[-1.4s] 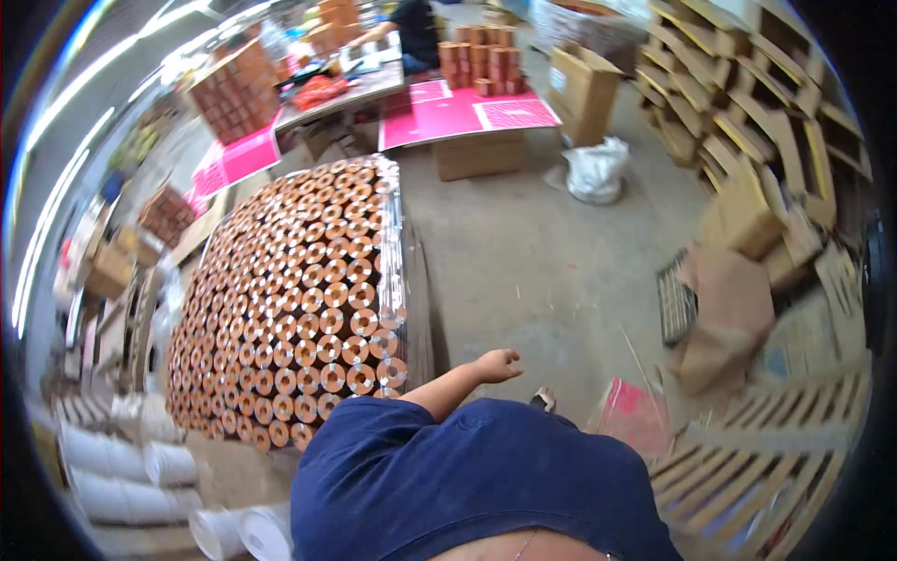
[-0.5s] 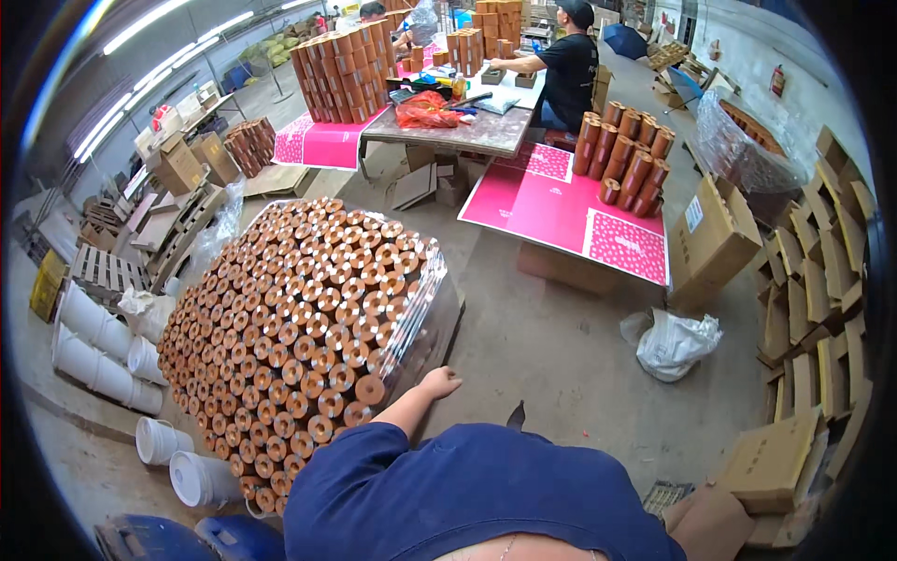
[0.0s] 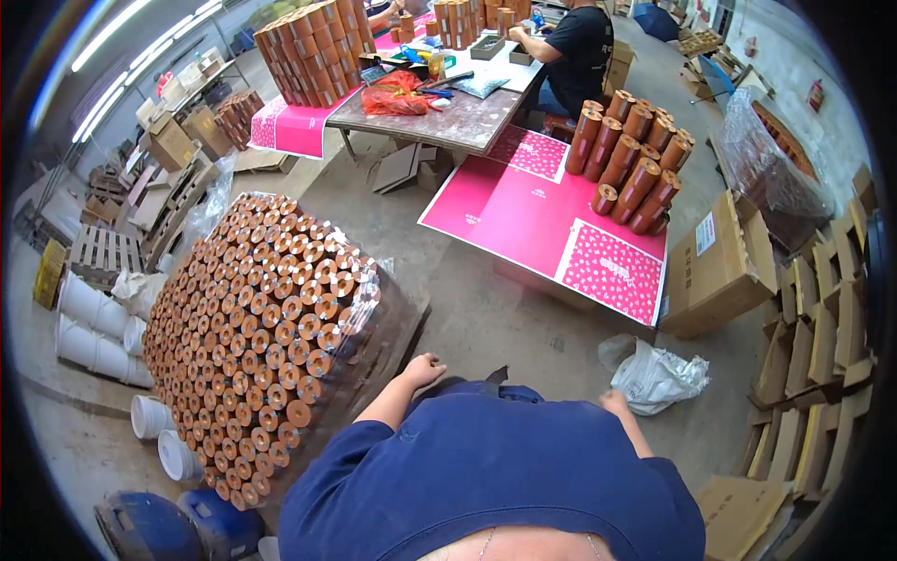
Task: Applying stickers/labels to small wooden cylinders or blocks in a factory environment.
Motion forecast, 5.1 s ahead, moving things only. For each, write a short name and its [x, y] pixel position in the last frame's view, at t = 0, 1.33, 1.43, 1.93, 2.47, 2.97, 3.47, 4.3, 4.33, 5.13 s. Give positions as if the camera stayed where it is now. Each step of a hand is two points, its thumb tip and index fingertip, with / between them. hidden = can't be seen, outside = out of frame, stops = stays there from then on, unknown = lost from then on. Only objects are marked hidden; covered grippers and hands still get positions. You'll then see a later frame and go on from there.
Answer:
green sticker sheet: [373, 74] [373, 74] [373, 74] [373, 74] [373, 74] [383, 77] [386, 77] [392, 36] [394, 32] [569, 100]
left hand: [446, 369]/[436, 361] [446, 219]/[438, 222] [430, 194]/[424, 196] [376, 84]/[375, 86] [386, 87]/[383, 84] [387, 89]/[383, 88] [388, 86]/[384, 86] [379, 43]/[380, 39] [382, 43]/[383, 38] [531, 112]/[535, 101]
right hand: [599, 400]/[601, 400] [589, 277]/[592, 278] [595, 279]/[597, 280] [575, 242]/[577, 243] [548, 219]/[554, 223] [553, 238]/[561, 243] [562, 262]/[569, 266] [537, 204]/[544, 208] [532, 192]/[538, 196] [583, 108]/[576, 109]

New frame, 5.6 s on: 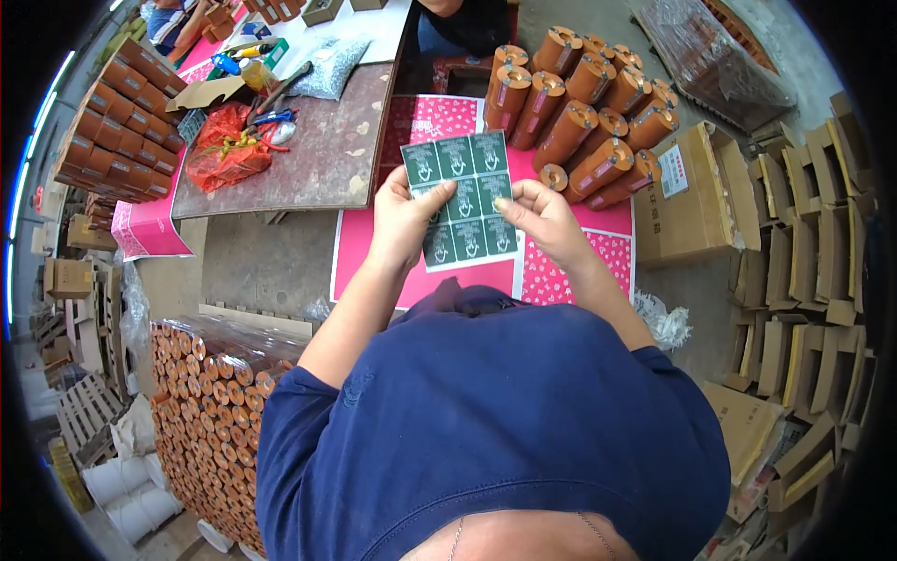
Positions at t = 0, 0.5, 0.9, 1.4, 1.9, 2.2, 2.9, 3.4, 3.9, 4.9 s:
green sticker sheet: [460, 201] [430, 149] [431, 150] [466, 148] [455, 140] [456, 143] [442, 155] [494, 163] [505, 189] [431, 254]
brown wooden cylinder with metal strips: [552, 178] [552, 178] [552, 178] [552, 178] [552, 178] [552, 178] [552, 178] [552, 178] [552, 178] [541, 193]
small green sticker: [479, 200] [455, 195] [457, 197] [496, 187] [501, 174] [503, 167] [509, 149] [482, 194] [530, 195] [545, 217]
small green sticker: [449, 195] [427, 188] [432, 185] [471, 181] [473, 176] hidden hidden hidden hidden hidden
small green sticker: [419, 193] [398, 185] [406, 178] [440, 179] [445, 181] [449, 187] hidden hidden hidden hidden
left hand: [453, 183]/[445, 170] [428, 205]/[434, 200] [428, 201]/[436, 193] [472, 197]/[477, 189] [480, 194]/[478, 184] [477, 195]/[475, 186] [436, 185]/[444, 171] [488, 204]/[497, 196] [487, 220]/[494, 218] [421, 273]/[426, 270]
right hand: [504, 201]/[497, 206] [456, 183]/[455, 180] [466, 183]/[474, 177] [506, 180]/[507, 175] [493, 198]/[497, 187] [492, 197]/[493, 188] [523, 167]/[519, 165] [497, 209]/[495, 201] [521, 195]/[520, 192] [529, 191]/[534, 190]

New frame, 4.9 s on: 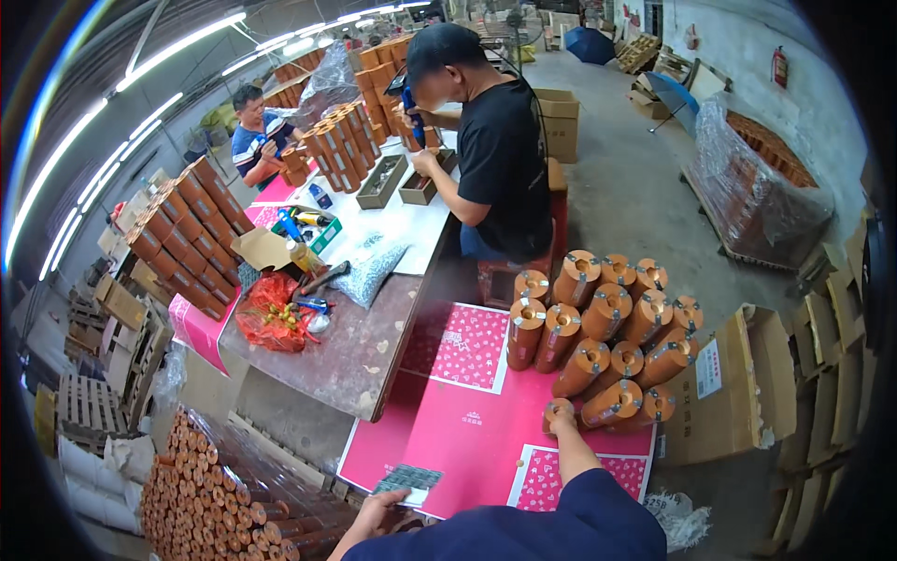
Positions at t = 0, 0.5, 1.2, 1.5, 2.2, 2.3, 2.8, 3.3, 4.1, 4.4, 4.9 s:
green sticker sheet: [408, 485] [411, 429] [359, 415] [347, 421] [345, 432] [344, 434] [350, 440] [356, 431] [362, 420] [371, 415] [336, 448]
brown wooden cylinder with metal strips: [558, 414] [443, 486] [387, 460] [383, 453] [383, 468] [384, 470] [385, 481] [371, 490] [394, 479] [400, 481] [465, 431]
small green sticker: [502, 489] [505, 500] [422, 498] [373, 482] [374, 486] [375, 488] [387, 494] [364, 509] [402, 493] [417, 494] hidden
left hand: [400, 495]/[407, 491] [408, 437]/[425, 431] [353, 457]/[391, 440] [350, 453]/[387, 431] [359, 477]/[389, 445] [362, 478]/[388, 447] [375, 494]/[392, 455] [349, 501]/[381, 457] [367, 470]/[391, 440] [379, 459]/[389, 435] [324, 476]/[309, 458]
right hand: [545, 413]/[552, 409] [478, 499]/[456, 469] [412, 489]/[414, 450] [372, 472]/[377, 443] [373, 475]/[374, 452] [373, 476]/[376, 455] [376, 487]/[380, 469] [364, 520]/[350, 494] [383, 476]/[397, 428] [401, 483]/[407, 459] [459, 451]/[464, 437]

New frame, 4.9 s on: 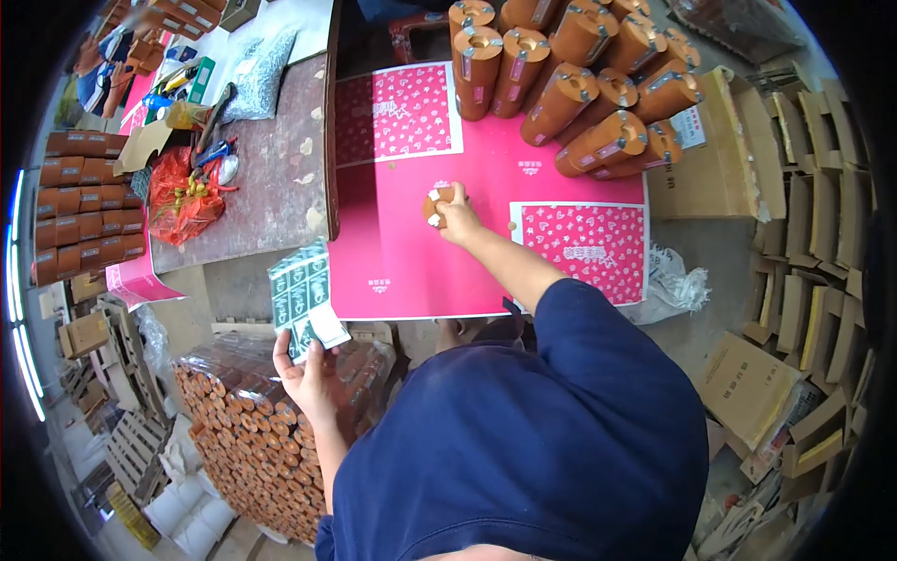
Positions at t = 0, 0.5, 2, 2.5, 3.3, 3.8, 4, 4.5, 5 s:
green sticker sheet: [304, 297] [351, 261] [399, 208] [319, 206] [300, 200] stops
brown wooden cylinder with metal strips: [440, 206] [458, 222] stops
brown wooden cylinder with metal strips: [582, 31] [582, 31] [582, 31] [582, 31] [582, 31] [582, 31] [582, 31] [581, 27] [600, 87]
small green sticker: hidden [355, 284] [445, 261] [409, 210] [416, 195] [541, 198] [606, 192] [648, 230] [686, 168]
small green sticker: hidden [326, 293] [406, 260] [310, 230] hidden hidden hidden hidden hidden
left hand: [310, 342]/[283, 328] [364, 300]/[295, 287] [425, 273]/[400, 247] [321, 234]/[313, 229] [404, 193]/[420, 192] [538, 202]/[541, 196] [569, 159]/[560, 130] [596, 56]/[555, 18] [567, 66]/[576, 61]
right hand: [442, 231]/[441, 214] [418, 240]/[404, 241] [470, 264]/[466, 256] [445, 216]/[435, 208] [435, 210]/[433, 201] [558, 190]/[559, 186] [617, 194]/[618, 194] [658, 233]/[660, 234] [698, 171]/[701, 176]

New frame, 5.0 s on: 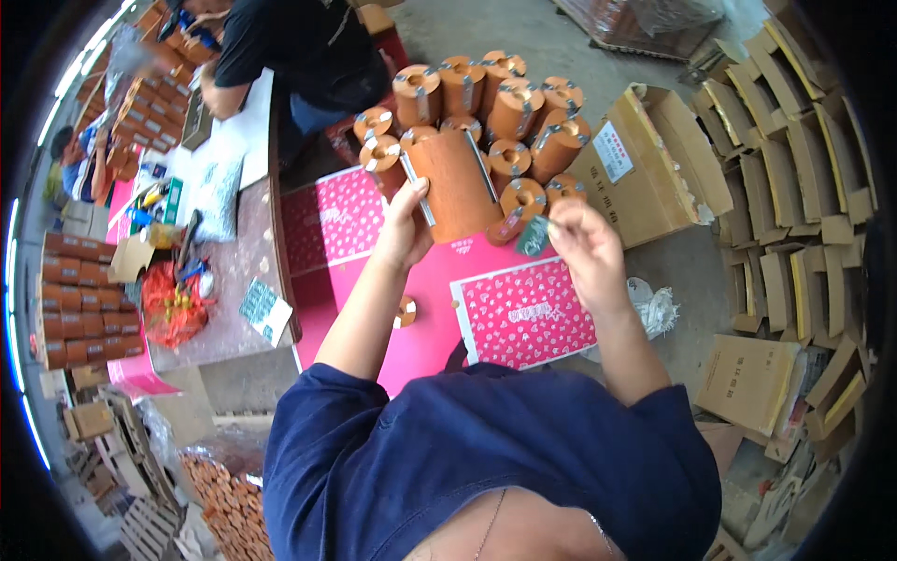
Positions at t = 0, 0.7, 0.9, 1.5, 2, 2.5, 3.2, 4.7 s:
green sticker sheet: [266, 311] [266, 311] [266, 311] [266, 311] [266, 311] [266, 311] [268, 312] [262, 354]
brown wooden cylinder with metal strips: [454, 185] [396, 318] [397, 324] [402, 334] [415, 330] [449, 287] [451, 299] [453, 299]
small green sticker: [534, 237] [413, 313] [415, 315] [417, 330] [434, 336] hidden hidden hidden
left hand: [420, 178]/[440, 162] [383, 314]/[380, 268] [404, 334]/[377, 274] [416, 350]/[385, 285] [407, 314]/[396, 283] [287, 333]/[277, 340] [292, 341]/[283, 346] [285, 358]/[281, 348]
right hand: [548, 235]/[552, 237] [414, 297]/[418, 295] [412, 304]/[419, 302] [408, 320]/[435, 278] [420, 345]/[415, 259] [448, 301]/[452, 260] [443, 294]/[443, 263] [281, 325]/[274, 316]

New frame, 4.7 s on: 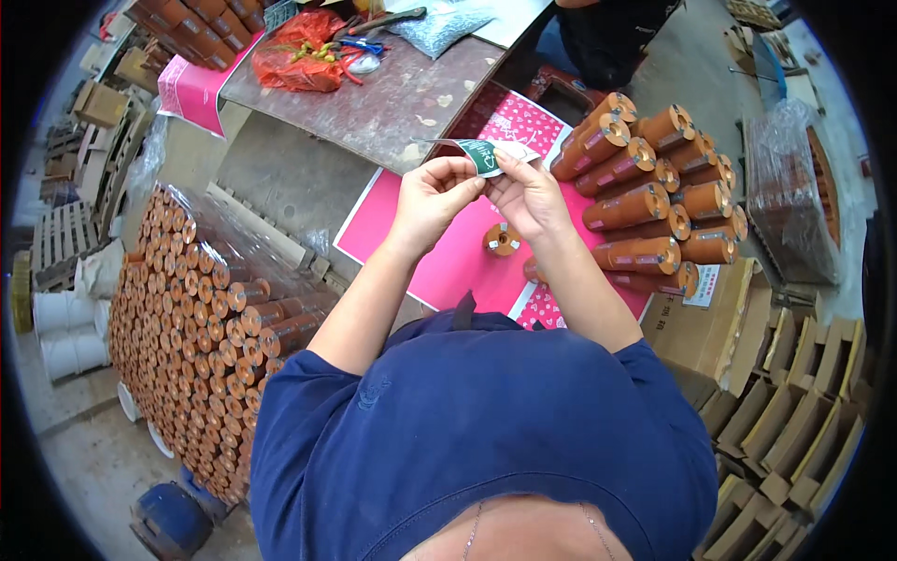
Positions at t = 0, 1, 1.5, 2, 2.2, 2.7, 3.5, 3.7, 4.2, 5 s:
green sticker sheet: [484, 156] [399, 178] [437, 158] [432, 125] [430, 138] [399, 111] [402, 131] stops
brown wooden cylinder with metal strips: [664, 129] [664, 129] [664, 129] [664, 129] [664, 129] [664, 129] [664, 129] [664, 129] [660, 121] [623, 216]
small green sticker: [485, 160] [478, 167] [475, 171] [465, 158] [462, 153] [494, 152] [566, 186] [609, 225] [677, 300] [659, 233]
left hand: [479, 180]/[481, 169] [482, 186]/[482, 180] [460, 170]/[468, 171] [464, 162]/[457, 159] [448, 155]/[443, 158] [393, 128]/[393, 128] [563, 186]/[565, 191] [610, 223]/[611, 222] [654, 144]/[650, 99] [624, 177]/[632, 192]
right hand: [504, 155]/[496, 142] [502, 190]/[492, 173] [493, 174]/[492, 163] [480, 167]/[478, 159] [479, 154]/[478, 149] [509, 159]/[505, 155] [572, 205]/[582, 192] [623, 220]/[622, 218] [687, 307]/[688, 304] [671, 232]/[673, 233]

